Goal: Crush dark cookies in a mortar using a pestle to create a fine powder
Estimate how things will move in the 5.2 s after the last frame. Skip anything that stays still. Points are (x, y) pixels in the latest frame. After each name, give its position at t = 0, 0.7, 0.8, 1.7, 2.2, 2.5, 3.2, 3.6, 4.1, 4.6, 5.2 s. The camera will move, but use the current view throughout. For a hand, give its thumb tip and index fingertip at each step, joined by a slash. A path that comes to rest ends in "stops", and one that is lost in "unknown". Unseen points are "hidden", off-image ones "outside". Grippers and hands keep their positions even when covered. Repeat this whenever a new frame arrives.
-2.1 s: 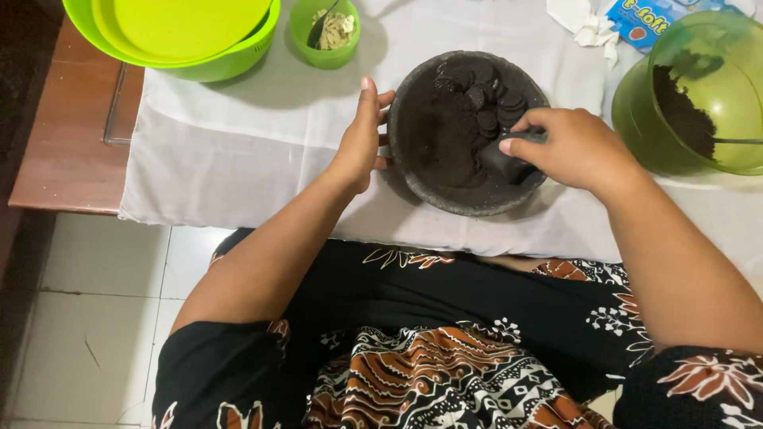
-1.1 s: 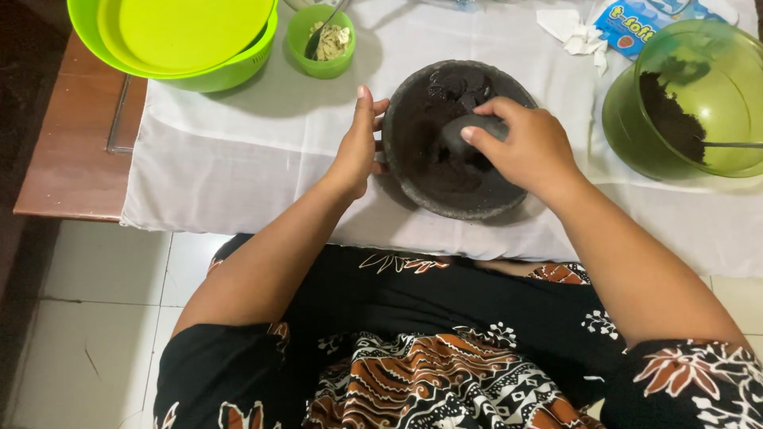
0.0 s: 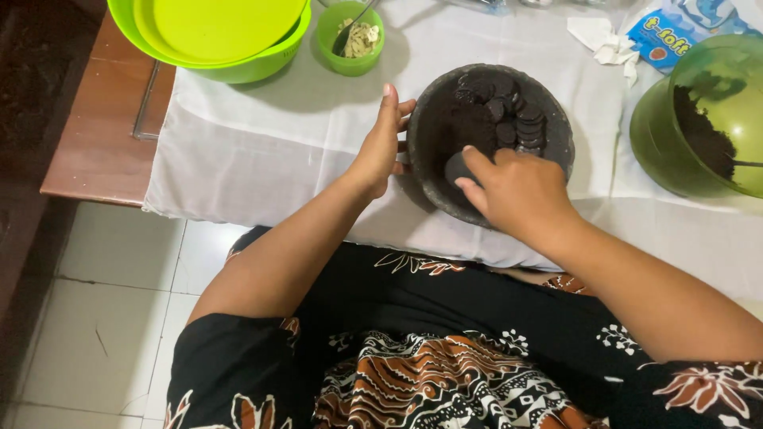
dark stone pestle: (460, 169) (465, 130) (455, 134) (461, 164) (462, 140) (460, 148) (474, 166) (462, 139) (460, 146) (523, 145) (540, 125)
right hand: (469, 185)/(470, 156) (469, 120)/(479, 108) (458, 127)/(465, 114) (468, 174)/(474, 143) (461, 143)/(466, 122) (459, 152)/(467, 131) (479, 175)/(487, 146) (465, 140)/(473, 122) (459, 149)/(466, 132) (529, 143)/(532, 123) (546, 124)/(558, 99)

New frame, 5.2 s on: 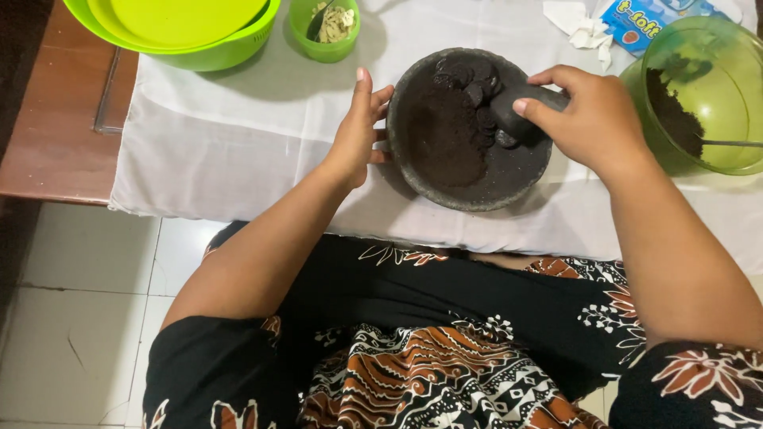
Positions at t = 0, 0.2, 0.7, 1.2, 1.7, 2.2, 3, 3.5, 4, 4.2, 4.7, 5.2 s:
dark stone pestle: (520, 111) (499, 106) (504, 130) (478, 154) (460, 142) (489, 154) (461, 157) (503, 151) (448, 163) (468, 142) (464, 139) (445, 124)
right hand: (526, 110)/(537, 84) (501, 105)/(513, 81) (509, 128)/(518, 109) (482, 164)/(492, 132) (458, 161)/(460, 139) (489, 157)/(498, 136) (465, 164)/(477, 138) (510, 143)/(520, 132) (452, 172)/(467, 144) (474, 134)/(478, 116) (463, 141)/(472, 121) (447, 127)/(454, 104)

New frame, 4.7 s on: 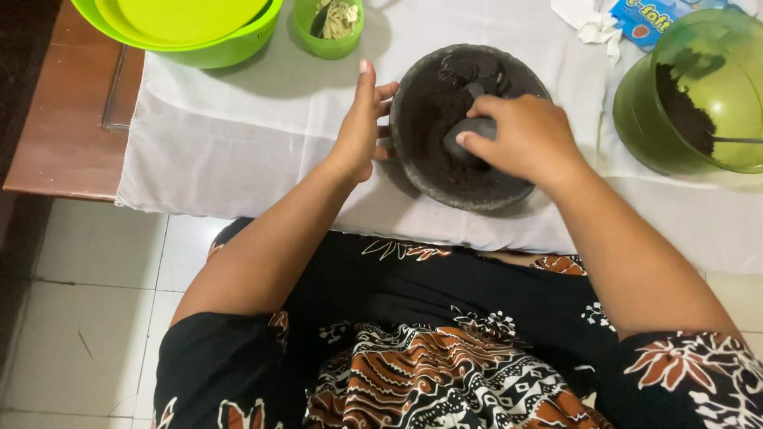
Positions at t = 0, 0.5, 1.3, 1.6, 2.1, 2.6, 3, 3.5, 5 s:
dark stone pestle: (470, 137) (451, 122) (429, 127) (461, 144) (493, 150) (489, 155) (494, 153) (463, 156) (505, 149)
left hand: (361, 68)/(401, 85) (363, 72)/(403, 85) (372, 75)/(403, 84) (407, 105)/(403, 90) (417, 95)/(405, 101) (437, 143)/(401, 48) (434, 121)/(407, 43) (423, 110)/(424, 109) (389, 70)/(404, 83)
right hand: (469, 140)/(478, 120) (452, 126)/(460, 102) (428, 118)/(441, 103) (465, 147)/(468, 127) (499, 152)/(505, 133) (495, 156)/(503, 135) (500, 156)/(507, 132) (467, 161)/(480, 141) (511, 143)/(521, 133)

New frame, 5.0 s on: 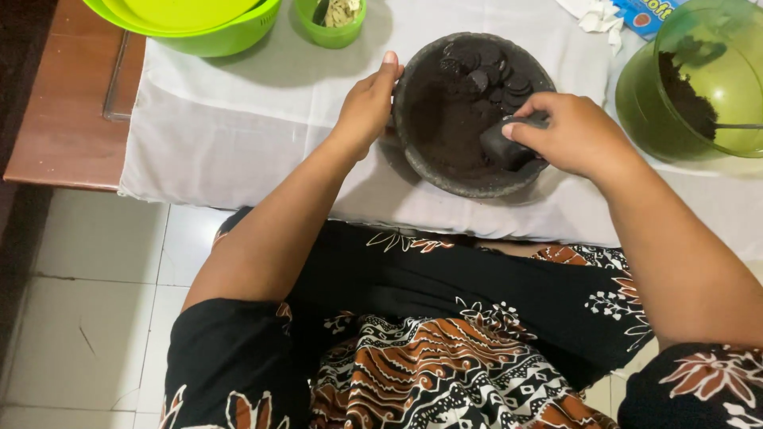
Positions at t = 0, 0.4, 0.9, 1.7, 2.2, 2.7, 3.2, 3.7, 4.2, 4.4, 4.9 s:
dark stone pestle: (507, 141) (459, 146) (441, 140) (519, 114) (536, 114) (519, 131) (499, 131) (469, 135) (496, 143) (470, 145) (519, 97)
left hand: (389, 59)/(403, 73) (378, 52)/(402, 75) (378, 56)/(404, 78) (375, 56)/(404, 75) stops
right hand: (513, 134)/(523, 124) (464, 151)/(479, 134) (450, 151)/(454, 120) (526, 110)/(532, 90) (544, 109)/(556, 90) (526, 127)/(536, 110) (504, 132)/(508, 112) (476, 144)/(487, 121) (501, 133)/(509, 130) (474, 146)/(489, 125) (526, 88)/(533, 72)

